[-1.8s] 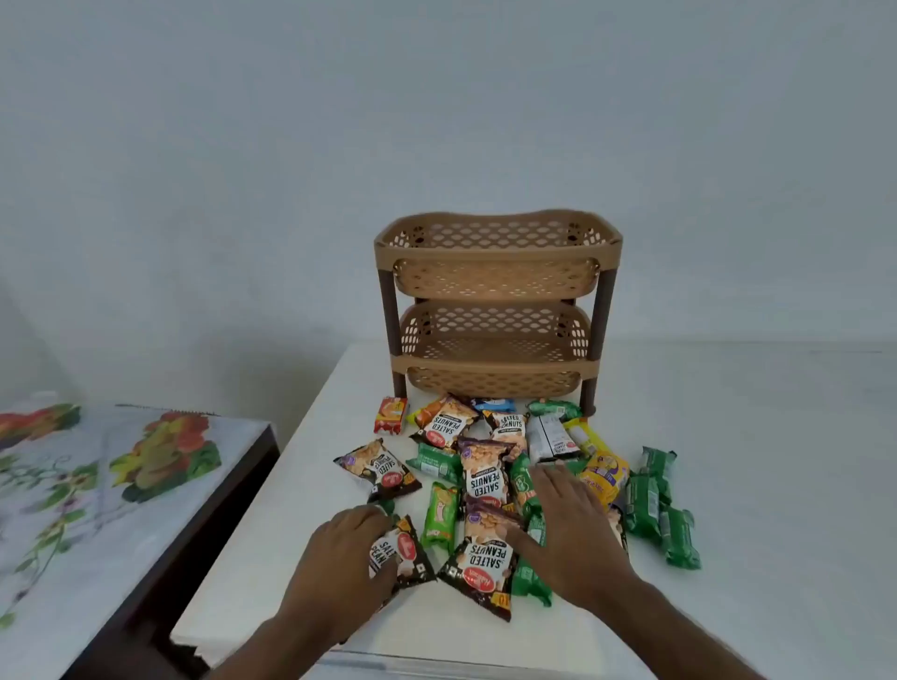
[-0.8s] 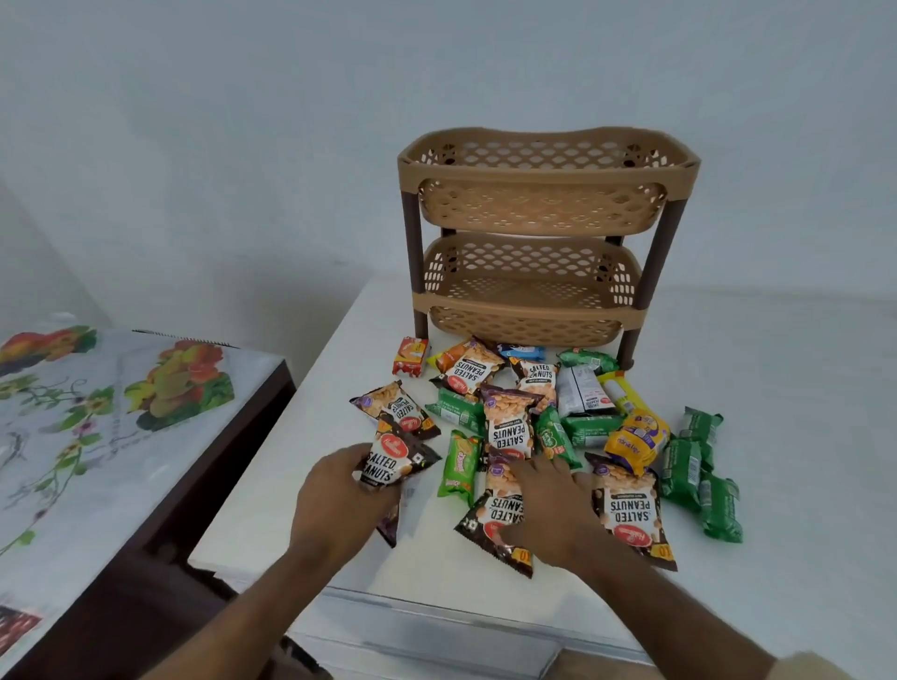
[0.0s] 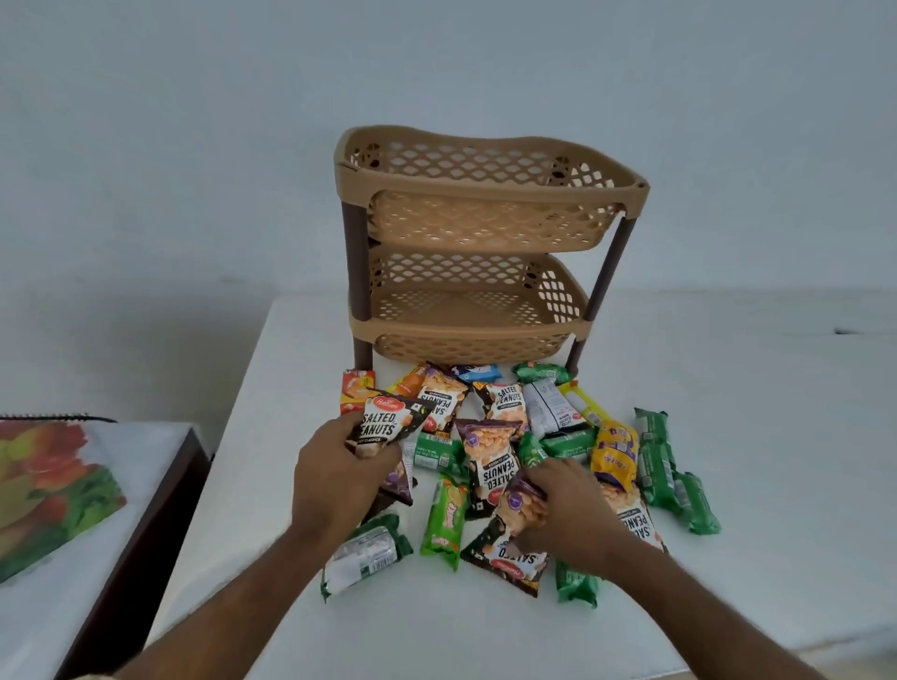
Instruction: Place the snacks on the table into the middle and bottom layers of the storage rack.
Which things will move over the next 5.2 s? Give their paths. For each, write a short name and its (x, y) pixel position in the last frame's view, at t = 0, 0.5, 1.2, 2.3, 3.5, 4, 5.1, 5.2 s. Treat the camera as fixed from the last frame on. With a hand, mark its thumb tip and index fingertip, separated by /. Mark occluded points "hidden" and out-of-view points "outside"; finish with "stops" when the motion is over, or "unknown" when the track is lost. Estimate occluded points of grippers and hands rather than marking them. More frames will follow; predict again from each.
salted peanuts packet: (383, 426) (392, 388) (439, 275) (427, 310) (414, 318) stops
salted peanuts packet: (513, 540) (559, 395) (517, 294) (459, 324) (465, 314) stops
dark green biscuit packet: (364, 555) (364, 555) (364, 555) (364, 555) (364, 555) (364, 555) (391, 436) (407, 400)
lime green snack packet: (446, 520) (446, 520) (446, 520) (446, 520) (446, 520) (446, 520) (448, 448) (475, 402)
left hand: (397, 444)/(382, 418) (405, 400)/(377, 373) (445, 282)/(434, 280) (413, 308)/(421, 295) (375, 357)/(383, 348) (392, 496)/(384, 493) (406, 449)/(389, 410) (418, 402)/(406, 387)
right hand: (506, 540)/(513, 491) (564, 391)/(566, 370) (546, 297)/(540, 290) (466, 326)/(458, 316) (528, 329)/(513, 307) (495, 398)/(468, 383) (460, 469)/(438, 420) (479, 424)/(464, 381)

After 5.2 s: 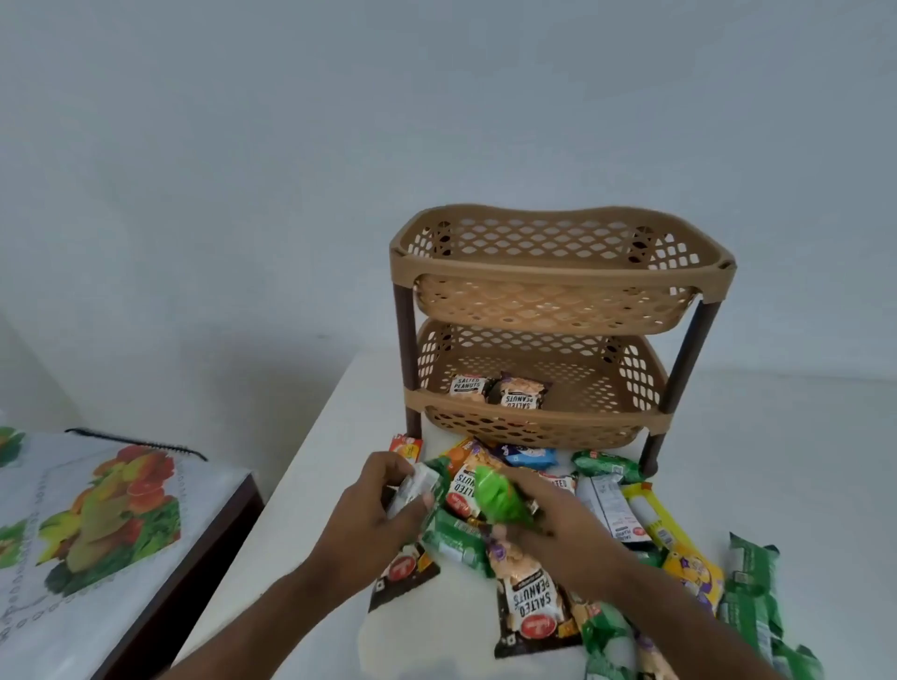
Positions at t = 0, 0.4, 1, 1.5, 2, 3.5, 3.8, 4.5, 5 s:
dark green biscuit packet: (416, 488) (518, 406) (561, 388) (558, 399) (559, 401) (552, 398) stops
lime green snack packet: (500, 498) (594, 399) (587, 379) (573, 401) stops
salted peanuts packet: (402, 568) (402, 568) (402, 568) (402, 568) (402, 568) (402, 568) (386, 547) (402, 474) (478, 378)
dark green biscuit packet: (458, 541) (458, 541) (458, 541) (458, 541) (458, 541) (458, 541) (458, 541) (454, 524) (584, 404)
left hand: (428, 492)/(417, 474) (527, 386)/(522, 394) (565, 394)/(551, 383) (542, 386)/(541, 390) (541, 383)/(538, 385) (409, 536)/(405, 480) (403, 566)/(380, 487) (424, 501)/(399, 418) (489, 406)/(465, 339)
right hand: (493, 528)/(484, 475) (589, 393)/(588, 404) (589, 391)/(596, 370) (587, 403)/(586, 403) (591, 395)/(588, 399) (536, 471)/(536, 467) (473, 496)/(470, 477) (446, 532)/(438, 482) (582, 402)/(594, 382)

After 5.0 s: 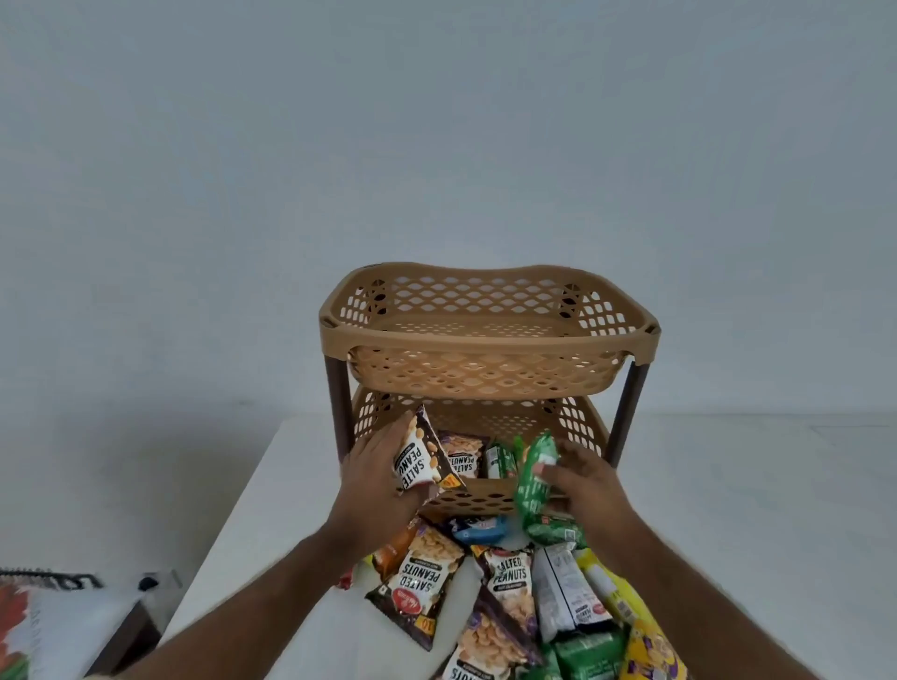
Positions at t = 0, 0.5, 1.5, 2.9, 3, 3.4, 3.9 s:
salted peanuts packet: (423, 457) (430, 421) (417, 428) (407, 423) stops
dark green biscuit packet: (535, 474) (547, 426) (538, 460) (560, 464) stops
salted peanuts packet: (486, 645) hidden hidden (490, 663) (483, 650) (437, 624) (433, 584)
dark green biscuit packet: (591, 655) (591, 655) (591, 655) (591, 655) (591, 655) (568, 660) (577, 605)
left hand: (436, 484)/(408, 410) (438, 431)/(427, 385) (430, 437)/(430, 408) outside/(487, 605) (502, 675)/(466, 592) (442, 651)/(412, 582) (446, 607)/(415, 542)
right hand: (533, 472)/(543, 448) (542, 431)/(550, 401) (536, 440)/(531, 419) (589, 593)/(586, 572) (599, 605)/(596, 583) (596, 669)/(558, 619) (572, 622)/(574, 594)

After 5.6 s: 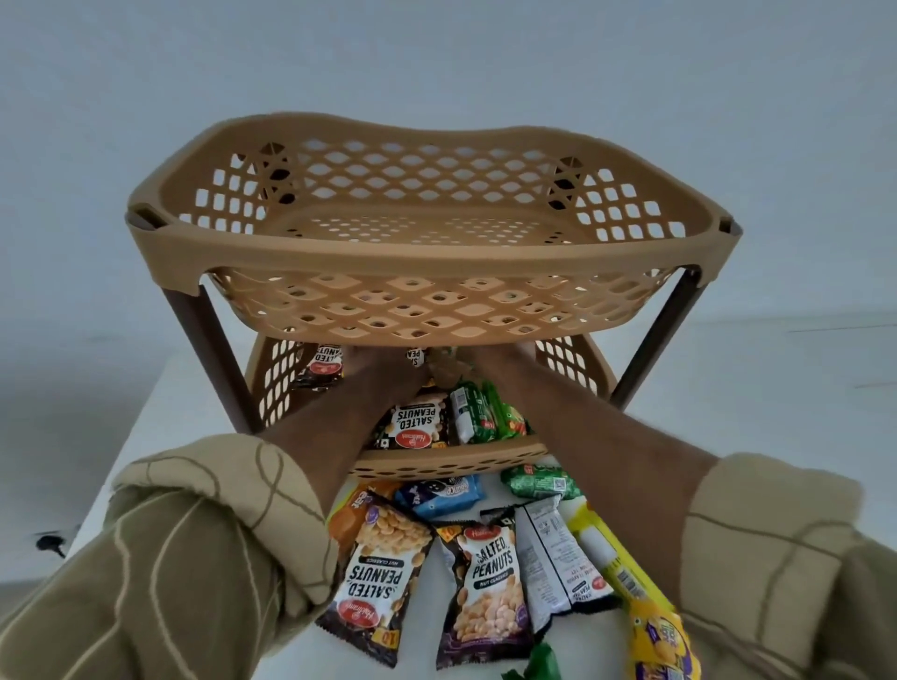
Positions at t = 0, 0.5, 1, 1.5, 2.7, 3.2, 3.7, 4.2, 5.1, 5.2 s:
dark green biscuit packet: (537, 665) (537, 665) (537, 665) (537, 665) (499, 572) (491, 389) hidden hidden (476, 357) (476, 357)
yellow and purple snack packet: (662, 646) (662, 646) (662, 646) (662, 646) (629, 624) (565, 418) (517, 367) (503, 366) (517, 353) (517, 353)
left hand: (434, 367)/(391, 346) (428, 352)/(389, 343) (437, 372)/(402, 344) (488, 593)/(462, 577) (544, 629)/(522, 592) (524, 404)/(502, 397) (499, 327)/(500, 344) (469, 357)/(475, 356) (501, 430)/(500, 410) (502, 464)/(504, 442)
right hand: (451, 353)/(452, 358) (452, 373)/(457, 379) (490, 419)/(453, 395) (617, 560)/(600, 522) outside/(625, 589) (572, 463)/(585, 370) (544, 371)/(535, 335) (512, 329)/(507, 339) (574, 447)/(569, 409) (613, 473)/(608, 433)

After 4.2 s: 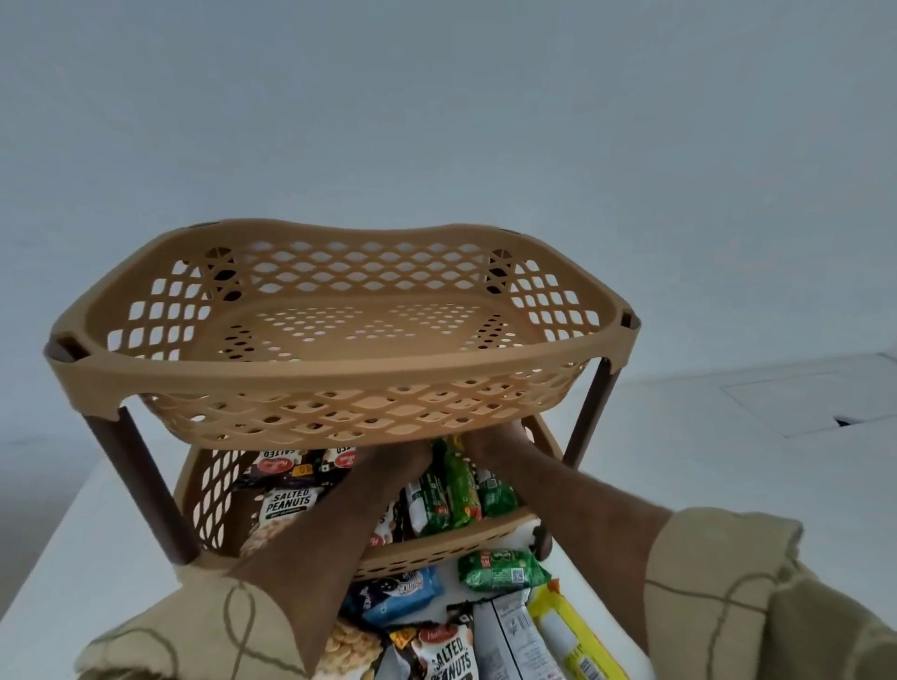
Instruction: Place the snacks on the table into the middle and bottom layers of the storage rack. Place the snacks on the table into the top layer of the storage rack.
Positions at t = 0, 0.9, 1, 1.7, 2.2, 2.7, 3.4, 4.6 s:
yellow and purple snack packet: (455, 444) (469, 431) stops
salted peanuts packet: outside outside outside outside outside outside outside (309, 355)
left hand: (421, 437)/(428, 435) (448, 520)/(448, 498) (450, 559)/(452, 534) outside outside outside outside/(222, 676) (244, 328)/(234, 338)
right hand: (460, 409)/(456, 418) (518, 536)/(512, 495) (557, 562)/(551, 517) outside outside outside outside/(390, 675) (303, 349)/(327, 352)

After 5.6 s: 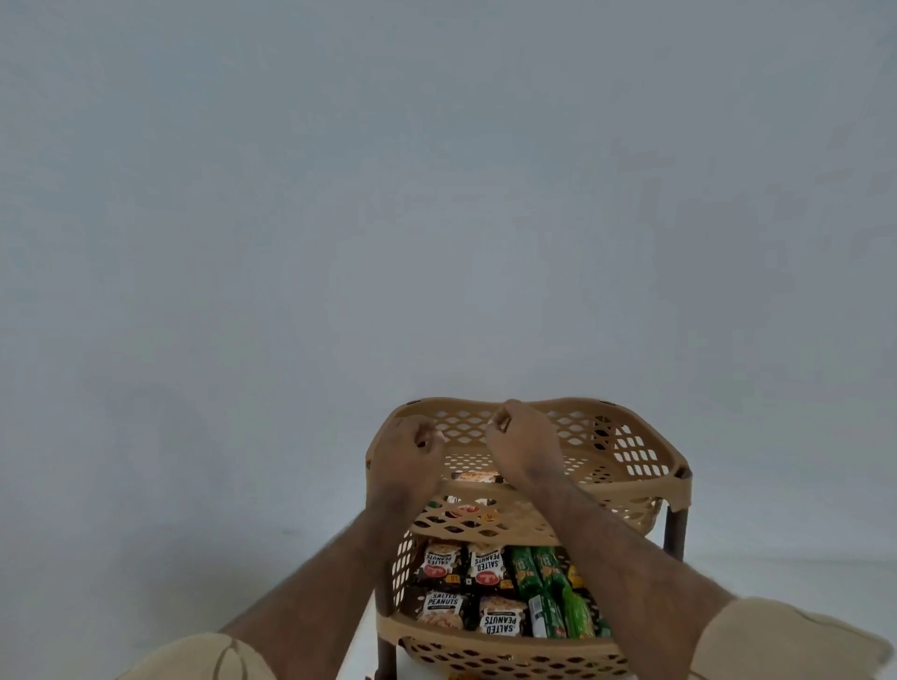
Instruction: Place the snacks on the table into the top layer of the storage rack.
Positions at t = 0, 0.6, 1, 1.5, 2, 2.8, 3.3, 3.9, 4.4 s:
salted peanuts packet: outside outside outside outside outside (435, 667) (477, 468) (519, 453) (535, 474)
salted peanuts packet: outside outside outside outside outside outside (602, 465) (594, 430) (576, 473)
left hand: (438, 431)/(439, 429) (400, 639)/(400, 629) outside outside outside (453, 635)/(434, 627) (491, 443)/(460, 435) (540, 441)/(489, 422) (526, 471)/(520, 456)
right hand: (492, 426)/(489, 429) (553, 561)/(550, 562) outside outside outside outside/(519, 649) (588, 470)/(596, 452) (584, 432)/(595, 419) (597, 459)/(600, 470)

